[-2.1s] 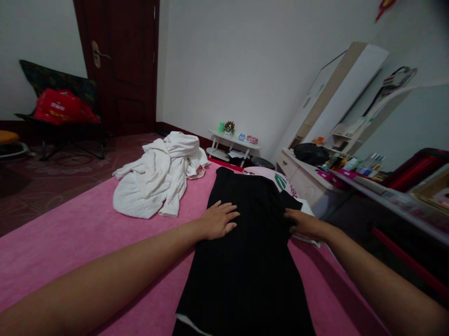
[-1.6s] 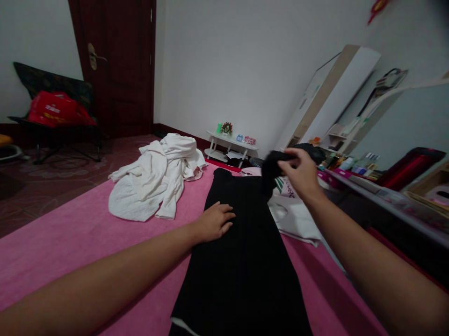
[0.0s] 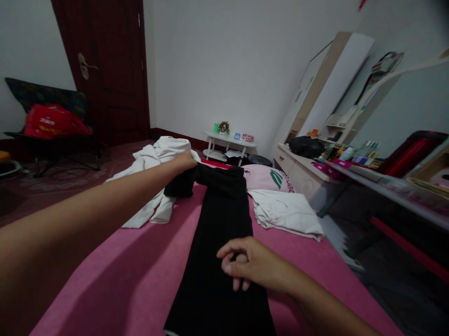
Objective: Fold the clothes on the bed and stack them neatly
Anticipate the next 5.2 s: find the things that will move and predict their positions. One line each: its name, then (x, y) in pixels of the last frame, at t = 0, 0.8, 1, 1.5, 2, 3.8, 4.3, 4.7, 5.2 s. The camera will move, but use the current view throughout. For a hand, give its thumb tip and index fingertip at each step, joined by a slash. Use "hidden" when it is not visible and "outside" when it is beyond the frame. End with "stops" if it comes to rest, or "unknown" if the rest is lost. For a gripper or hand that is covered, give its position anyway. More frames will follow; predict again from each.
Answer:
black long-sleeved top: (223, 229) (220, 240) (219, 240) (220, 241) (219, 245) (228, 239) (231, 235) (230, 233) (227, 235)
left hand: (198, 164)/(196, 168) (187, 179)/(177, 188) (186, 195)/(181, 200) (148, 195)/(154, 183) (136, 215)/(129, 210) (240, 249)/(239, 245) (224, 221)/(222, 214) (222, 205)/(226, 200) (214, 207)/(218, 202)
right hand: (223, 271)/(216, 260) (216, 196)/(221, 187) stops

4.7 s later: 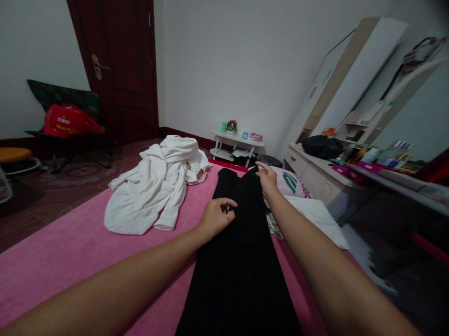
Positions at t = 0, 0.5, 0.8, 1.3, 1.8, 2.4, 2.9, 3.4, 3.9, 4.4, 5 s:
black long-sleeved top: (240, 243) (237, 245) (236, 266) (237, 274) (237, 276) (237, 266) (237, 265) (235, 270) (234, 266) (249, 200) (242, 209)
left hand: (232, 211)/(237, 206) (222, 213)/(227, 207) (225, 218)/(238, 220) (221, 243)/(243, 246) (220, 301)/(246, 317) (196, 249)/(223, 235) (231, 249)/(243, 230) (218, 260)/(233, 255) (207, 255)/(236, 246) unknown
right hand: (256, 171)/(256, 161) (244, 191)/(237, 185) (254, 215)/(241, 201) (280, 321)/(256, 299) (267, 275)/(265, 284) (279, 262)/(257, 245) (268, 243)/(263, 233) (273, 266)/(249, 256) (257, 273)/(242, 255) (275, 196)/(266, 195) (261, 201)/(262, 193)

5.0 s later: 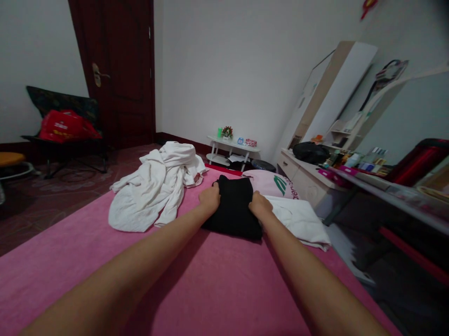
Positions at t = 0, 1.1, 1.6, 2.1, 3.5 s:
black long-sleeved top: (234, 207) (237, 200) (281, 201) (298, 202) (294, 210)
left hand: (219, 195)/(218, 186) (206, 195)/(210, 191) (209, 200)/(213, 195) (215, 204)/(217, 202) (197, 189)/(199, 173)
right hand: (252, 201)/(253, 194) (245, 194)/(242, 186) unknown

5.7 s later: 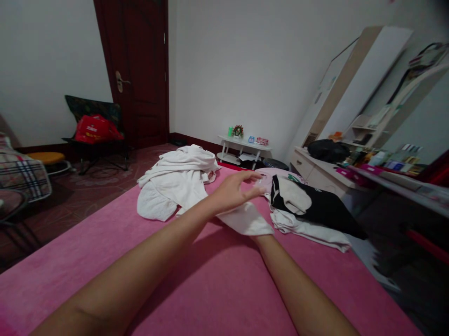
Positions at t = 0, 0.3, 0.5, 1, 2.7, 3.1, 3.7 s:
white long-sleeved shirt: hidden (195, 185) (192, 184) (192, 185) (262, 190) (220, 210) (222, 207)
left hand: (262, 189)/(262, 181) (204, 170)/(202, 159) (188, 176)/(189, 167) (187, 177)/(189, 170) (251, 193)/(256, 193) (239, 167)/(236, 173) (245, 167)/(243, 173)

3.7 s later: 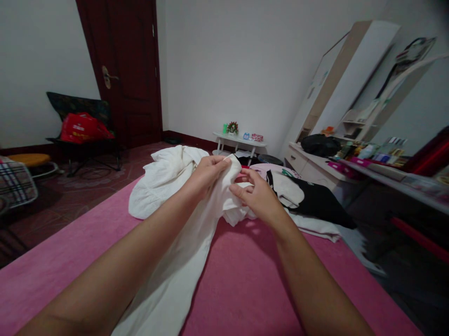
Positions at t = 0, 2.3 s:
white long-sleeved shirt: (216, 203) (233, 197)
left hand: (236, 162)/(235, 168) (217, 152)/(219, 153)
right hand: (230, 185)/(235, 171) (274, 166)/(257, 172)

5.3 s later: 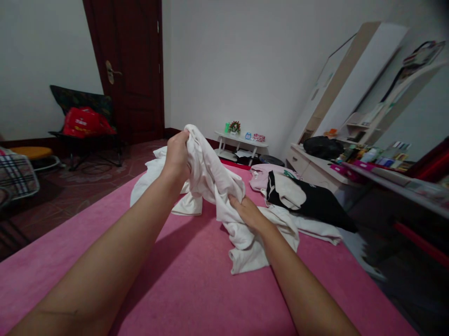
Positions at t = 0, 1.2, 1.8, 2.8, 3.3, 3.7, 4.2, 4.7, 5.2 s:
white long-sleeved shirt: (228, 201) (245, 214) (240, 214) (256, 217) stops
left hand: (190, 129)/(188, 140) (209, 144)/(201, 147) (201, 166)/(197, 159) (210, 206)/(219, 201) (223, 216)/(224, 204) (206, 193)/(206, 188) (208, 166)/(210, 163) (235, 218)/(244, 216) (238, 220)/(245, 219)
right hand: (230, 195)/(227, 191) (276, 188)/(270, 186) (265, 190)/(266, 186) (308, 182)/(314, 177) (283, 176)/(280, 172) (276, 178)/(275, 175) (268, 178)/(265, 175) stops

